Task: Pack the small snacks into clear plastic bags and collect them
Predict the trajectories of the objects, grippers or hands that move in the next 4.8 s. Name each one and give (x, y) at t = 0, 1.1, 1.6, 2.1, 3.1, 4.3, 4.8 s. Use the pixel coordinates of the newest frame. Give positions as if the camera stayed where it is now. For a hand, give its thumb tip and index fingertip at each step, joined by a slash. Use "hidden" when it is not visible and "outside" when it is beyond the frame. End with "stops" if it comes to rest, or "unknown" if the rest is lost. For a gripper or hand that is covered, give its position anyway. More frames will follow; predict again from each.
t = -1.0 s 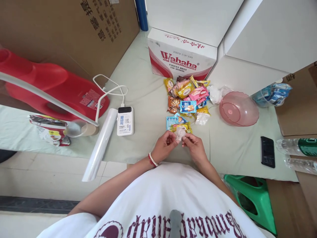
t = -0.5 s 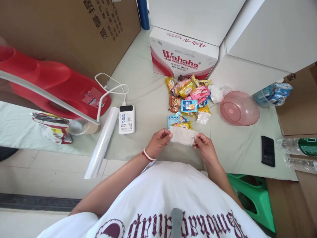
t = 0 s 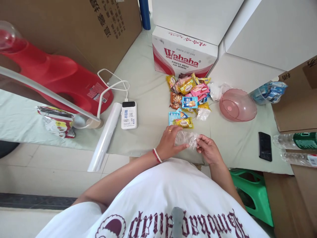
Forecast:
clear plastic wrap sheet: (187, 139) (181, 145) (179, 138) (180, 134) (182, 149) (210, 143) (203, 144)
left hand: (188, 145)/(183, 134) (170, 131)/(166, 133) (177, 140)/(171, 142) (180, 143)/(178, 145) (168, 132)/(165, 140) (191, 134)/(186, 136) (191, 129)/(186, 132)
right hand: (196, 139)/(196, 141) (190, 140)/(189, 142) (197, 138)/(198, 137) (185, 140)/(185, 143) (207, 143)/(209, 147) (214, 156)/(213, 158) (211, 155)/(211, 156)

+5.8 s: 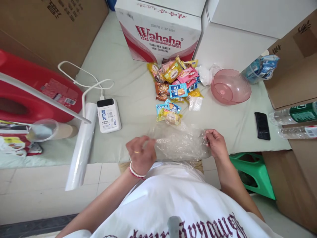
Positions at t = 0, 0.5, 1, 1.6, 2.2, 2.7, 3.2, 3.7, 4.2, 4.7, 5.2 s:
clear plastic wrap sheet: (181, 142) (186, 143) (181, 145) (181, 145) (181, 145) (181, 145) (181, 145) (181, 145) (181, 145) (181, 145) (167, 128)
yellow snack packet: (170, 117) (170, 117) (167, 121) (175, 128) (182, 116) (187, 120) (189, 123) (190, 125) (170, 131) (168, 133) (171, 135)
light blue cracker packet: (161, 110) (161, 110) (163, 113) (165, 117) (174, 116) (180, 117) (196, 106) stops
left hand: (153, 143)/(153, 139) (165, 151)/(171, 141) (173, 153)/(181, 145) (159, 156)/(164, 147) (155, 147)/(159, 135) (156, 144)/(159, 133) (167, 130)/(168, 120) (159, 139)/(159, 128) (154, 137)/(156, 125) (150, 149)/(155, 136) (141, 150)/(145, 151)
right hand: (205, 131)/(206, 133) (221, 120)/(223, 120) (162, 119)/(152, 110) (168, 127)/(159, 112) (184, 120)/(176, 109) (190, 124)/(187, 115) unknown

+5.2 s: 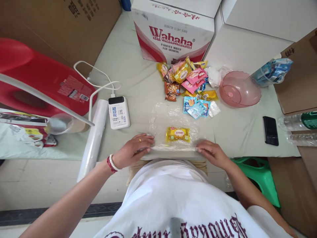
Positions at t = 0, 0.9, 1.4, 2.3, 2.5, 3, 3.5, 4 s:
clear plastic wrap sheet: (175, 128) (170, 119) (176, 123) (166, 130) (172, 130) (172, 130) (182, 129) (181, 131)
yellow snack packet: (178, 135) (173, 129) (179, 130) (176, 130) (177, 131) (176, 130) (182, 129) (181, 131)
left hand: (149, 148)/(152, 149) (146, 115)/(147, 109) (172, 133)/(177, 129) unknown
right hand: (200, 150)/(196, 151) (182, 140)/(175, 132) (184, 111)/(182, 105) (181, 139)/(172, 135) (180, 139)/(171, 135) (180, 139)/(168, 132) (178, 142)/(172, 137) (187, 128)/(181, 126)

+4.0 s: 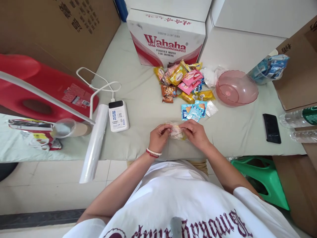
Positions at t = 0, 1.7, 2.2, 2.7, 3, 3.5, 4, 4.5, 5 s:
clear plastic wrap sheet: (176, 131) (241, 81) (229, 89) stops
clear plastic wrap sheet: (211, 108) (211, 108) (211, 108) (204, 119) (194, 123) (181, 124) stops
yellow snack packet: (177, 132) (241, 81) (229, 89) stops
left hand: (170, 129)/(173, 127) (149, 157)/(151, 157) (136, 155)/(133, 158) (187, 132)/(187, 127) (188, 123)/(185, 127) (174, 119)/(170, 122) (184, 124)/(181, 127) (184, 128)/(182, 130) (166, 123)/(164, 125)
right hand: (184, 129)/(178, 127) (243, 82)/(242, 78) (219, 100)/(217, 99) (206, 122)/(206, 122) (199, 123)/(199, 125) (189, 122)/(191, 125) (181, 128)/(183, 130) (185, 125)/(184, 124) (198, 122)/(198, 124)

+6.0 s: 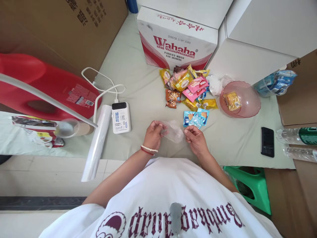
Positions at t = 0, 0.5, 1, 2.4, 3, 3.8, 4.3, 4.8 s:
clear plastic wrap sheet: (173, 132) (172, 130) (178, 138) (173, 124) (165, 129) (170, 128) (170, 135) (173, 139)
left hand: (165, 123)/(161, 126) (162, 122)/(160, 125) (169, 129)/(167, 136) (152, 115)/(152, 119) (155, 113)/(156, 121) (152, 116)/(150, 118) (143, 123)/(141, 125) (168, 132)/(172, 124)
right hand: (184, 131)/(186, 132) (190, 126)/(189, 125) (183, 126)/(181, 125) (200, 142)/(201, 143) (171, 132)/(172, 132) (195, 120)/(195, 120) (198, 125)/(197, 123) (186, 142)/(180, 135)

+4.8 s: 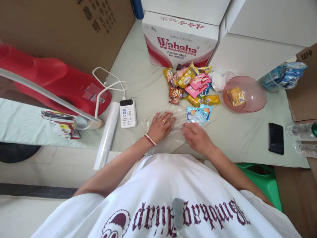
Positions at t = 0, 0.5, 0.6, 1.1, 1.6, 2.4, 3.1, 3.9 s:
light blue cracker packet: (206, 111) (206, 111) (206, 111) (206, 111) (206, 111) (208, 121) (209, 118) (210, 114)
light blue snack packet: (199, 117) (199, 117) (199, 117) (199, 117) (199, 117) (199, 117) (202, 117) (206, 118)
left hand: (170, 127)/(175, 119) (169, 134)/(168, 121) (168, 138)/(168, 124) (162, 135)/(162, 125) (165, 130)/(165, 119) (156, 137)/(154, 124) stops
right hand: (187, 136)/(181, 129) (191, 135)/(192, 128) (190, 128)/(191, 127) (190, 133)/(185, 130) (210, 146)/(204, 145) (212, 115)/(215, 117) unknown

